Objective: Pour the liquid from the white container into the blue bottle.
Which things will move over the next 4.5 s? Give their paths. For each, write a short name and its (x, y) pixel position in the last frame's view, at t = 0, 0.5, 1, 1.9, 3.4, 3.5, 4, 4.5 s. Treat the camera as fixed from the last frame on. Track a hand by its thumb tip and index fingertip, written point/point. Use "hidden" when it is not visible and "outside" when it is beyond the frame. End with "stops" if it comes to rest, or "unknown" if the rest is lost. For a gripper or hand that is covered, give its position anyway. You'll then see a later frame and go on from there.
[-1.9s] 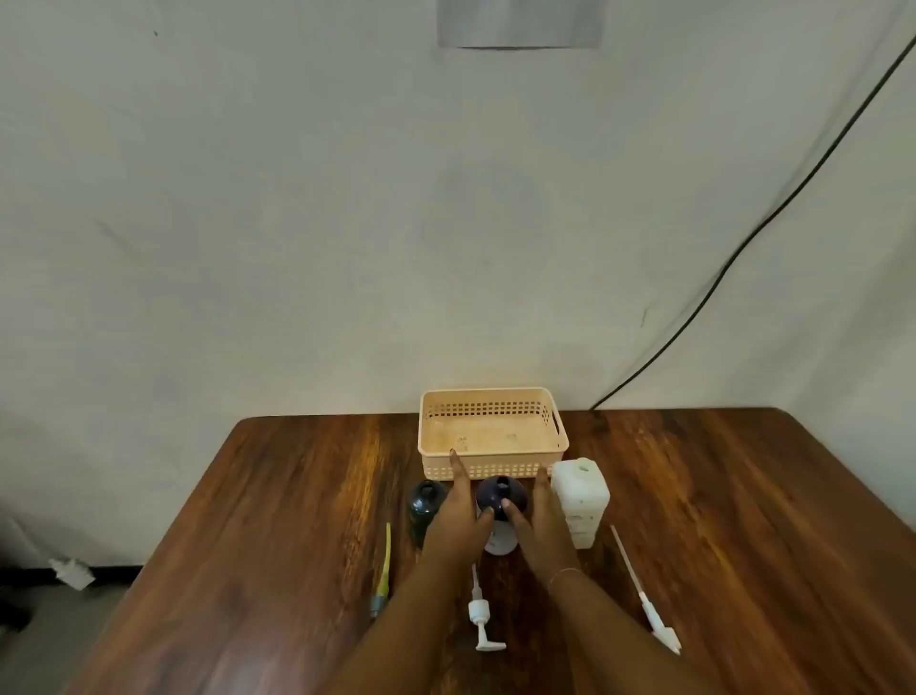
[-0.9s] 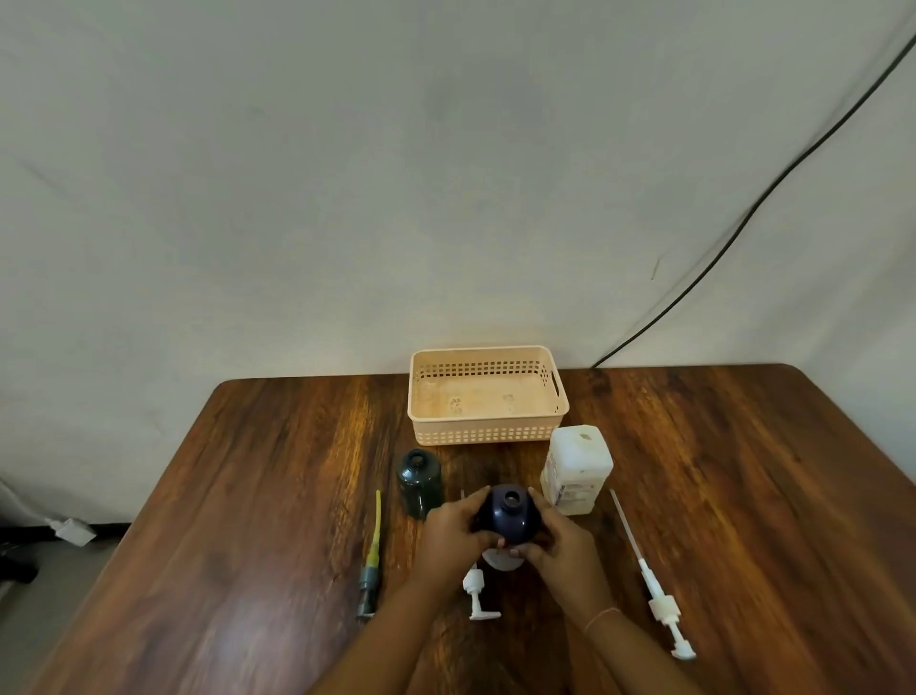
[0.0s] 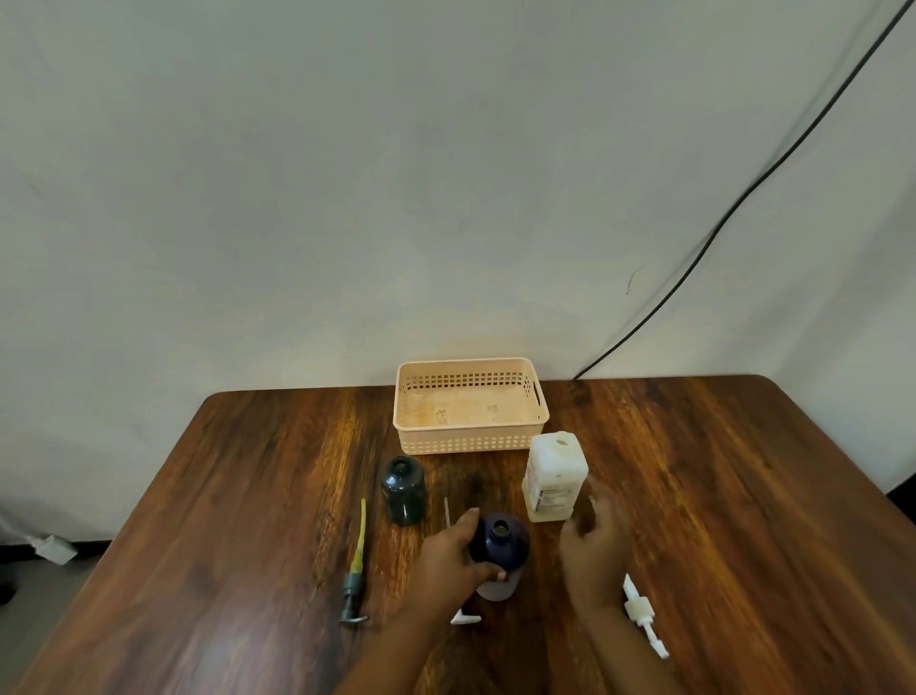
white rectangular container: (554, 477) (555, 475) (576, 530) (592, 518) (592, 508) stops
left hand: (498, 568)/(472, 502) (501, 572)/(476, 508) (502, 571)/(477, 507) (499, 570)/(486, 514) stops
right hand: (566, 523)/(584, 483) (530, 481)/(577, 458) (557, 554)/(598, 505) (557, 568)/(551, 502) (563, 554)/(539, 493) stops

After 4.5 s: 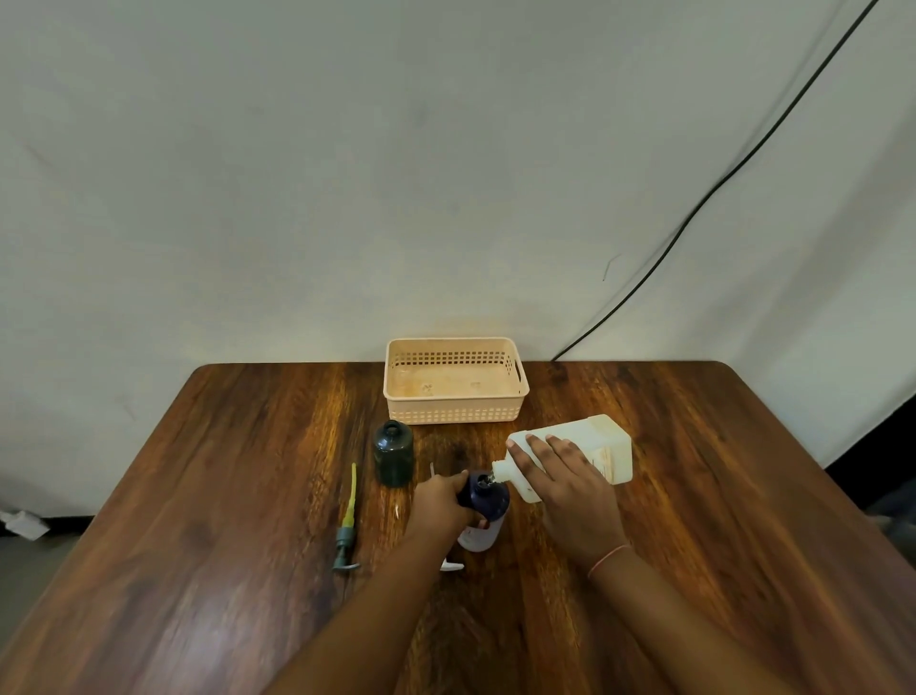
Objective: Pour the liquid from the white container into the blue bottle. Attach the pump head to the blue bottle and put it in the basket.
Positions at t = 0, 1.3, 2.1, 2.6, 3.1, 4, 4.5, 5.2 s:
white rectangular container: (567, 457) (541, 453) (531, 436) stops
short white pump head: (448, 563) (448, 563) (448, 563) (448, 563) (448, 563) (428, 524) (455, 477) (517, 423)
left hand: (481, 519)/(467, 473) (482, 520)/(463, 469) (483, 518)/(465, 468) (480, 519)/(463, 467) (418, 507)/(427, 501) (416, 529)/(434, 515) (445, 464)/(447, 474) (499, 414)/(500, 438)
right hand: (538, 504)/(519, 448) (525, 472)/(560, 430) (515, 445)/(553, 424) (513, 448)/(573, 420) (443, 526)/(432, 494) (427, 536)/(420, 523) (445, 479)/(447, 452) (502, 429)/(504, 419)

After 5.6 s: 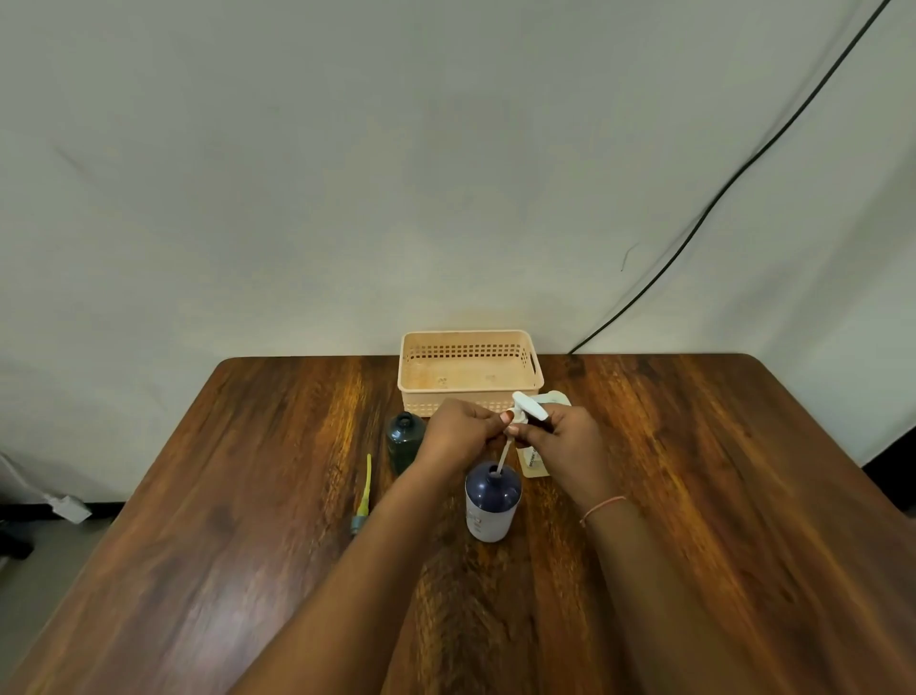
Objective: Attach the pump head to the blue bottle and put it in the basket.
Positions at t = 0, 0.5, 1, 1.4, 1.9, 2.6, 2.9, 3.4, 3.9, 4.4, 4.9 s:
blue bottle: (491, 502) (491, 502) (494, 508) (492, 509) (492, 508) (491, 507) (492, 508) (492, 508) (492, 506) (495, 498) (491, 383)
short white pump head: (521, 413) (497, 444) (497, 469) (492, 471) (493, 466) (496, 469) (494, 470) (496, 469) (500, 469) (499, 457) (494, 342)
left hand: (505, 412)/(509, 431) (481, 455)/(493, 442) (483, 487)/(495, 459) (479, 478)/(485, 453) (479, 481)/(483, 457) (480, 488)/(479, 459) (479, 485)/(481, 464) (482, 484)/(481, 460) (484, 490)/(478, 460) (489, 489)/(479, 486) (479, 391)/(477, 370)
right hand: (510, 422)/(513, 413) (496, 449)/(501, 439) (489, 468)/(497, 457) (490, 475)/(492, 456) (486, 474)/(498, 465) (483, 486)/(500, 463) (484, 484)/(501, 461) (481, 483)/(494, 463) (485, 475)/(494, 465) (492, 476)/(504, 481) (492, 363)/(502, 367)

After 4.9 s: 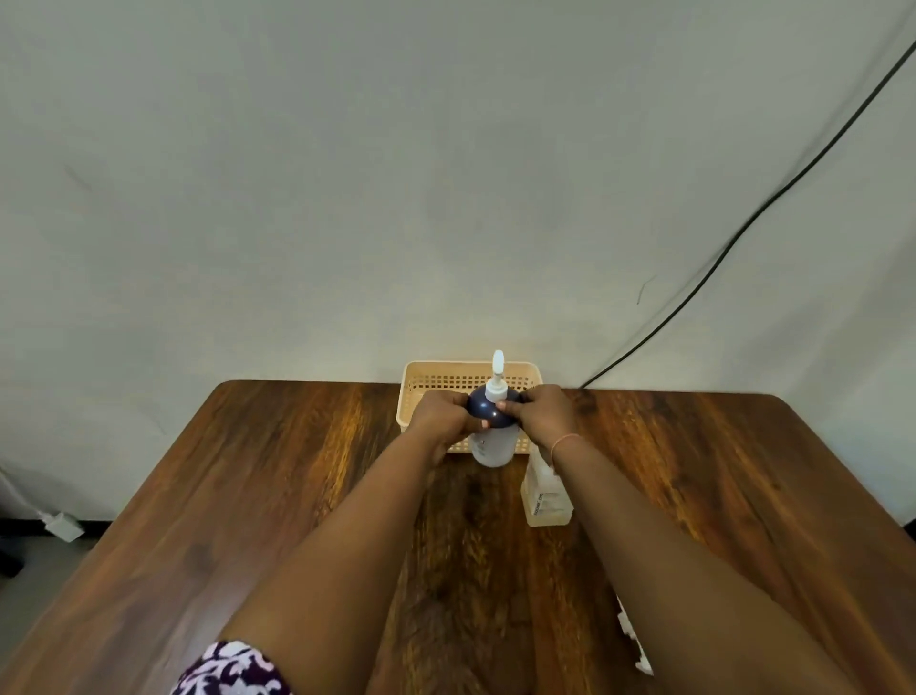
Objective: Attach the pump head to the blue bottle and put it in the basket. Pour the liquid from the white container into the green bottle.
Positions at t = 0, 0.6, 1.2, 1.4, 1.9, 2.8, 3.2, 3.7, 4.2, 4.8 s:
blue bottle: (494, 426) (498, 377) (495, 393) (496, 392) (491, 394) (484, 404) stops
short white pump head: (497, 385) (501, 343) (495, 366) (497, 366) (497, 367) (487, 379) stops
dark green bottle: (400, 481) (400, 481) (400, 481) (400, 481) (400, 481) (415, 470) (419, 484) (463, 509) stops
left hand: (481, 432)/(480, 409) (477, 396)/(488, 371) (480, 419)/(488, 392) (481, 417)/(491, 390) (464, 429)/(459, 390) (408, 487)/(387, 456) (409, 517)/(415, 486) (456, 535)/(462, 511) (454, 536)/(456, 505) (460, 512)/(444, 480)
right hand: (496, 402)/(507, 406) (503, 364)/(511, 370) (500, 389)/(504, 390) (503, 391)/(507, 389) (500, 392)/(496, 383) (418, 488)/(421, 454) (418, 497)/(415, 467) (467, 531)/(469, 492) (475, 525)/(485, 484) (528, 475)/(576, 457)

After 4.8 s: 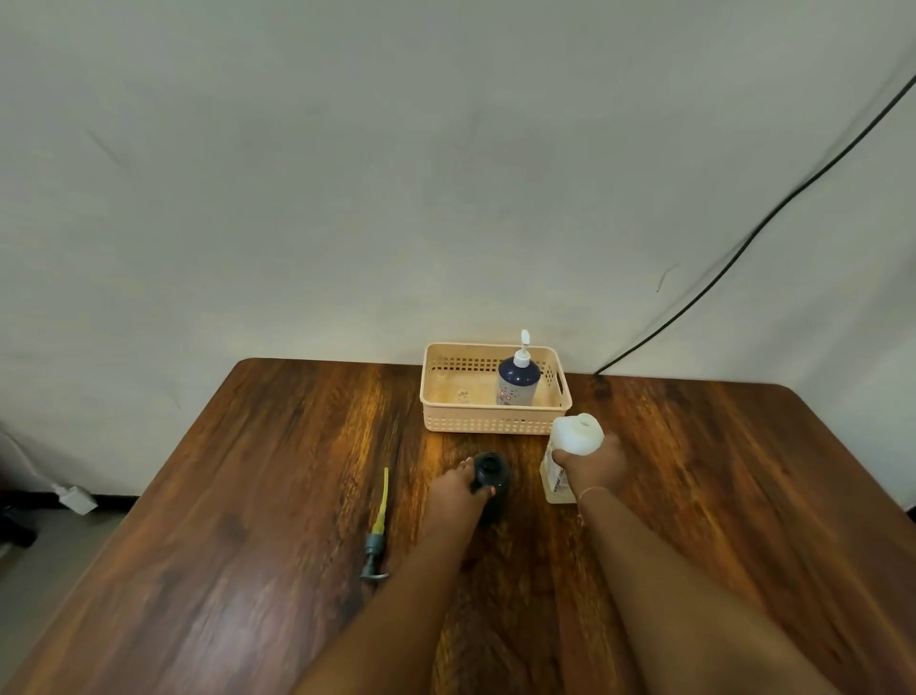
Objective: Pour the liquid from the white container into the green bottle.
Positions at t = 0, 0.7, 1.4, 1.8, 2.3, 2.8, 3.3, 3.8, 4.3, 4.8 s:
white rectangular container: (571, 456) (562, 452) (559, 430) (557, 423) (556, 417) (557, 415) (559, 412) (558, 409) (559, 407) (556, 425)
left hand: (488, 487)/(470, 457) (486, 485)/(470, 454) (478, 490)/(467, 452) (473, 484)/(468, 451) stops
right hand: (553, 453)/(599, 437) (530, 485)/(534, 429) (532, 477)/(517, 425) (529, 464)/(511, 416) (533, 466)/(512, 418) (530, 454)/(508, 407) (536, 450)/(509, 405) (535, 444)/(507, 402) (536, 443)/(507, 401) (537, 454)/(515, 408)

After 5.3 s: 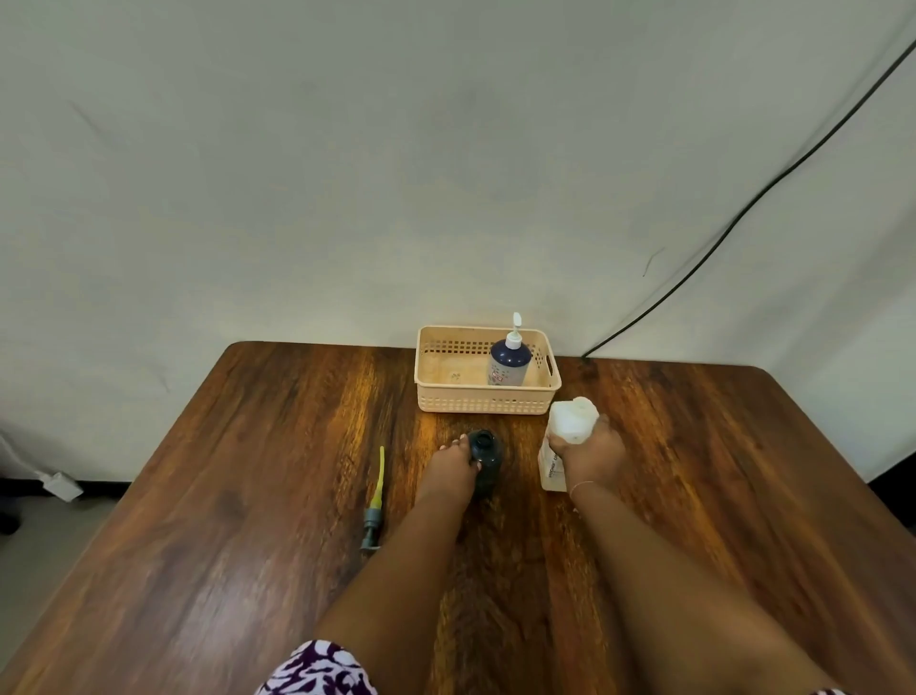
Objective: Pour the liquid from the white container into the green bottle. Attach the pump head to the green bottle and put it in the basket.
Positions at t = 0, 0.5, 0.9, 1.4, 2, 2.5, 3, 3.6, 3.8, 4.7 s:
green pump head with yellow tube: (374, 517) (374, 517) (374, 517) (361, 511) (440, 357) (498, 362) (503, 370) (493, 423) stops
left hand: (471, 462)/(462, 432) (464, 470)/(462, 430) (366, 488)/(364, 491) (371, 518)/(374, 513) (435, 355)/(450, 373) (486, 366)/(494, 383) (485, 379)/(498, 392) (466, 463)/(474, 424) (462, 479)/(473, 430) (457, 480)/(470, 431)
right hand: (550, 437)/(598, 421) (539, 437)/(612, 412) (392, 525)/(381, 505) (379, 548)/(364, 513) (459, 377)/(453, 348) (503, 380)/(499, 355) (502, 383)/(503, 360) (481, 445)/(483, 425) stops

